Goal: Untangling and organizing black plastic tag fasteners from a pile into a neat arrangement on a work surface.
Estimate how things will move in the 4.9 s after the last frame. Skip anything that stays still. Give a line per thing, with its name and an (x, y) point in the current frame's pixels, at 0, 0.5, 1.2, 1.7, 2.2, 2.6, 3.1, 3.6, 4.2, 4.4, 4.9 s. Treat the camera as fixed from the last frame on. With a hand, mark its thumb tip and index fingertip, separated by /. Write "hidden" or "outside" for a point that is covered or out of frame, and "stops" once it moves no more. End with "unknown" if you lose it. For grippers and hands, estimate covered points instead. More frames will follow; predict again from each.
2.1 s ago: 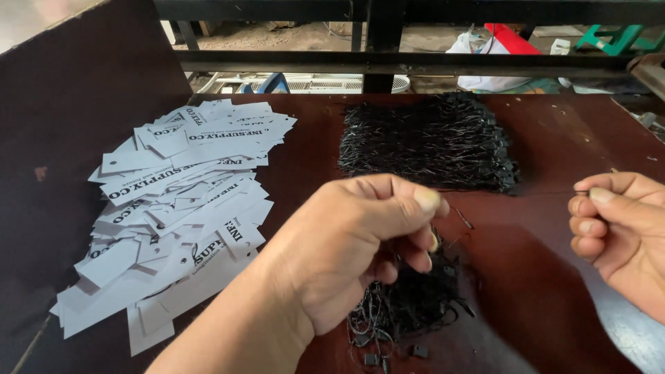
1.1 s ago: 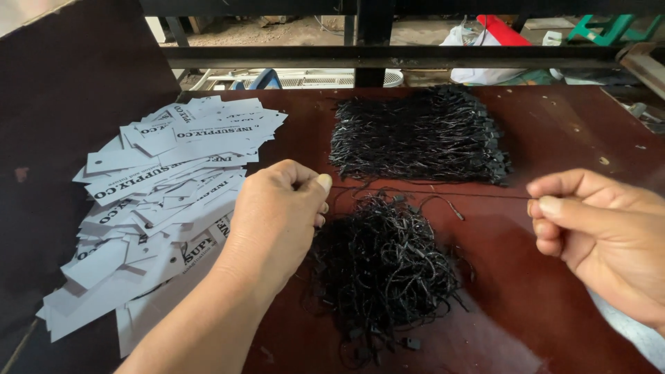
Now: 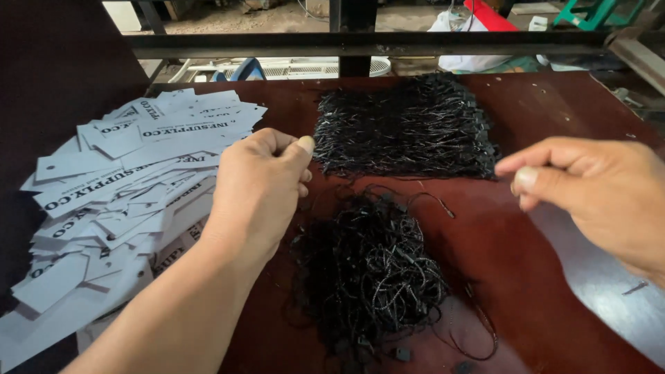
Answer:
black tag fastener: (410, 166) (414, 115) hidden hidden hidden hidden hidden hidden hidden hidden hidden
black tag fastener: hidden hidden hidden hidden (431, 238) (463, 230) (462, 224) (456, 216) (464, 223) (471, 223) (445, 201)
left hand: (307, 139)/(308, 165) (326, 113)/(324, 133) (314, 136)/(319, 130) (354, 209)/(346, 227) (338, 216)/(343, 219) (338, 216)/(341, 234) (356, 201)/(352, 206) (365, 219)/(367, 211) (391, 235)/(366, 210) (394, 226)/(367, 189) (452, 233)/(463, 192)
right hand: (521, 176)/(499, 166) (511, 110)/(502, 114) (437, 260)/(425, 240) (445, 252)/(446, 255) (452, 231)/(459, 237) (498, 215)/(496, 220) (502, 214)/(497, 206) (494, 204)/(481, 199) (502, 225)/(486, 211) (513, 223)/(505, 221) (461, 205)/(453, 200)

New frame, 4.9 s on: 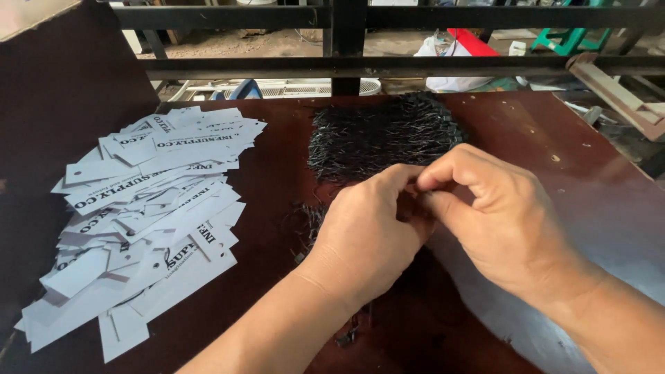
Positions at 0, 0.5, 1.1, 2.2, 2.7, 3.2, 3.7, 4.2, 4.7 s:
black tag fastener: (418, 193) (425, 181) (425, 189) (441, 185) (453, 181) (444, 159) (391, 121) (388, 128) hidden
left hand: (423, 218)/(433, 187) (400, 170)/(393, 201) (426, 172)/(410, 201) (391, 183)/(383, 188) (393, 212)/(375, 225) (413, 171)/(417, 185) (308, 126)/(311, 145) (313, 130)/(319, 143) (372, 220)/(347, 222)
right hand: (431, 196)/(424, 192) (452, 187)/(445, 180) (428, 197)/(407, 196) (498, 177)/(491, 164) (521, 142)/(527, 138) (479, 132)/(482, 127) (465, 116)/(461, 112) (458, 126)/(452, 120) (417, 267)/(407, 248)

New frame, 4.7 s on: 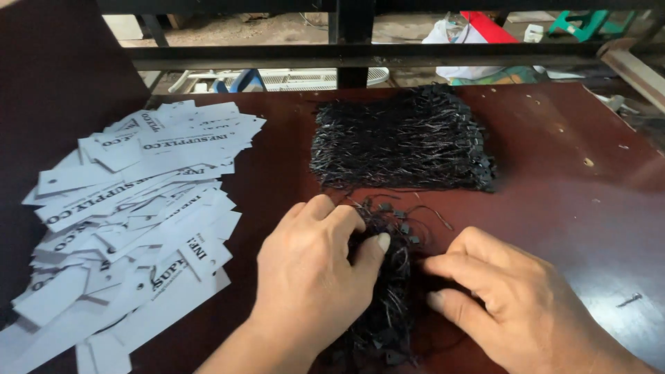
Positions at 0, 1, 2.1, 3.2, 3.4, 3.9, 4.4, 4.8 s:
black tag fastener: hidden (409, 267) (468, 248) (461, 259) (471, 256) (467, 257) (462, 249) (474, 255)
left hand: (382, 240)/(353, 240) (359, 227)/(351, 244) (381, 233)/(356, 213) (442, 267)/(456, 253) (450, 271)/(454, 258) (450, 248)/(442, 261) (432, 237)/(419, 250) (477, 269)/(459, 246)
right hand: (434, 293)/(422, 269) (439, 280)/(427, 269) (508, 238)/(500, 231) (485, 271)/(472, 250) (484, 257)/(484, 243) (478, 266)/(473, 251) (490, 253)/(485, 235) (486, 248)/(479, 253)

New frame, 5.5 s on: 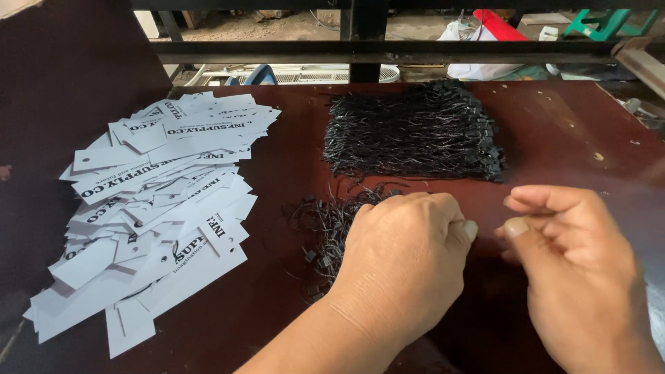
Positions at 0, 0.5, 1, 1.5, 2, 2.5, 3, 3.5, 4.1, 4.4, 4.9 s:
black tag fastener: (488, 233) (475, 233) (514, 222) (490, 193) (439, 171) (416, 125) hidden hidden hidden hidden hidden
left hand: (465, 222)/(444, 247) (461, 222)/(442, 250) (529, 231)/(515, 222) (396, 195)/(406, 209) (341, 158)/(327, 180) (324, 126)/(329, 137) (319, 152)/(318, 135) (353, 189)/(353, 185) (356, 195)/(357, 198) (357, 198)/(356, 199) (356, 200)/(356, 198)
right hand: (515, 224)/(519, 199) (490, 241)/(486, 236) (523, 224)/(523, 205) (585, 176)/(570, 180) (536, 171)/(534, 176) (508, 123)/(502, 125) (515, 165)/(505, 154) (499, 182)/(489, 177) (457, 137)/(456, 150) (488, 122)/(485, 120) (511, 141)/(511, 124)

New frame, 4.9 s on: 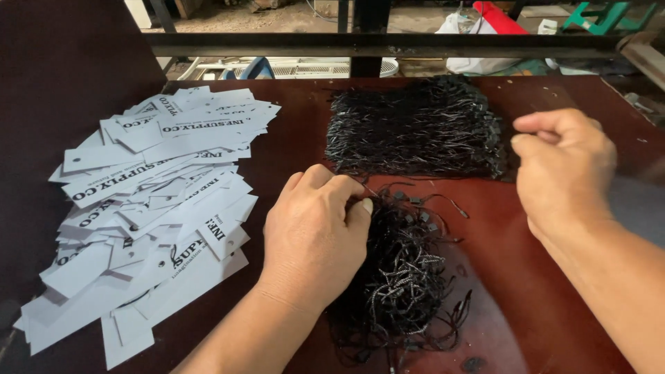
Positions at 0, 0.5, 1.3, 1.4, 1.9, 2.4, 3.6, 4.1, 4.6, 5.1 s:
black tag fastener: hidden hidden hidden hidden hidden (445, 253) (502, 238) (507, 212) (487, 202) (469, 177)
left hand: (361, 202)/(361, 199) (364, 199)/(364, 205) (419, 260)/(386, 234) (403, 241)/(382, 226) (433, 248)/(398, 226) (391, 254)/(385, 250) (500, 244)/(474, 272) (404, 237)/(414, 250) (491, 215)/(482, 226) (386, 169)/(384, 192)
right hand: (520, 140)/(520, 122) (543, 146)/(525, 130) (452, 269)/(451, 273) (453, 265)/(463, 275) (430, 279)/(439, 284) (479, 258)/(457, 253) (512, 238)/(508, 220) (595, 193)/(604, 179) (503, 198)/(494, 187) (552, 172)/(547, 163)

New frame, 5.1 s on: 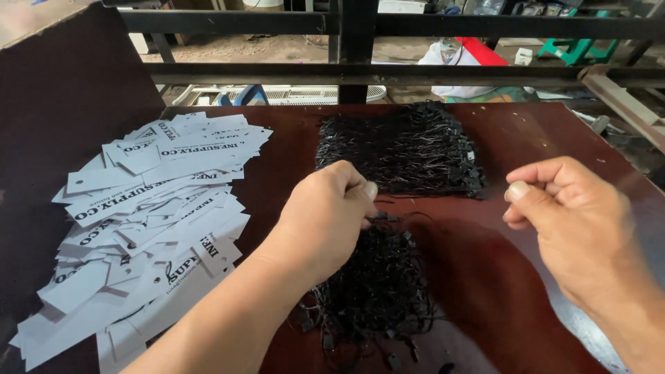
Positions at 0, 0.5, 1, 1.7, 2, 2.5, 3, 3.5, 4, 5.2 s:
black tag fastener: (442, 194) (448, 206) (407, 135) (400, 140) hidden hidden hidden hidden hidden hidden
black tag fastener: hidden hidden hidden hidden hidden hidden (440, 257) (457, 256) (457, 220) (401, 142)
black tag fastener: hidden hidden hidden hidden hidden hidden hidden (459, 270) (449, 231) (478, 249)
left hand: (366, 188)/(366, 208) (333, 236)/(356, 250) (326, 141)/(320, 153) (323, 141)/(325, 154) (360, 199)/(351, 217) (387, 230)/(369, 234) (426, 259)/(423, 226) (421, 248)/(417, 256) (420, 203)/(404, 234) (313, 145)/(322, 158)
right hand: (515, 189)/(511, 181) (535, 185)/(539, 181) (485, 125)/(484, 121) (476, 136)/(469, 132) (450, 242)/(439, 226) (433, 292)/(437, 287) (458, 266)/(454, 261) (482, 265)/(486, 268) (501, 236)/(501, 236) (482, 138)/(477, 143)

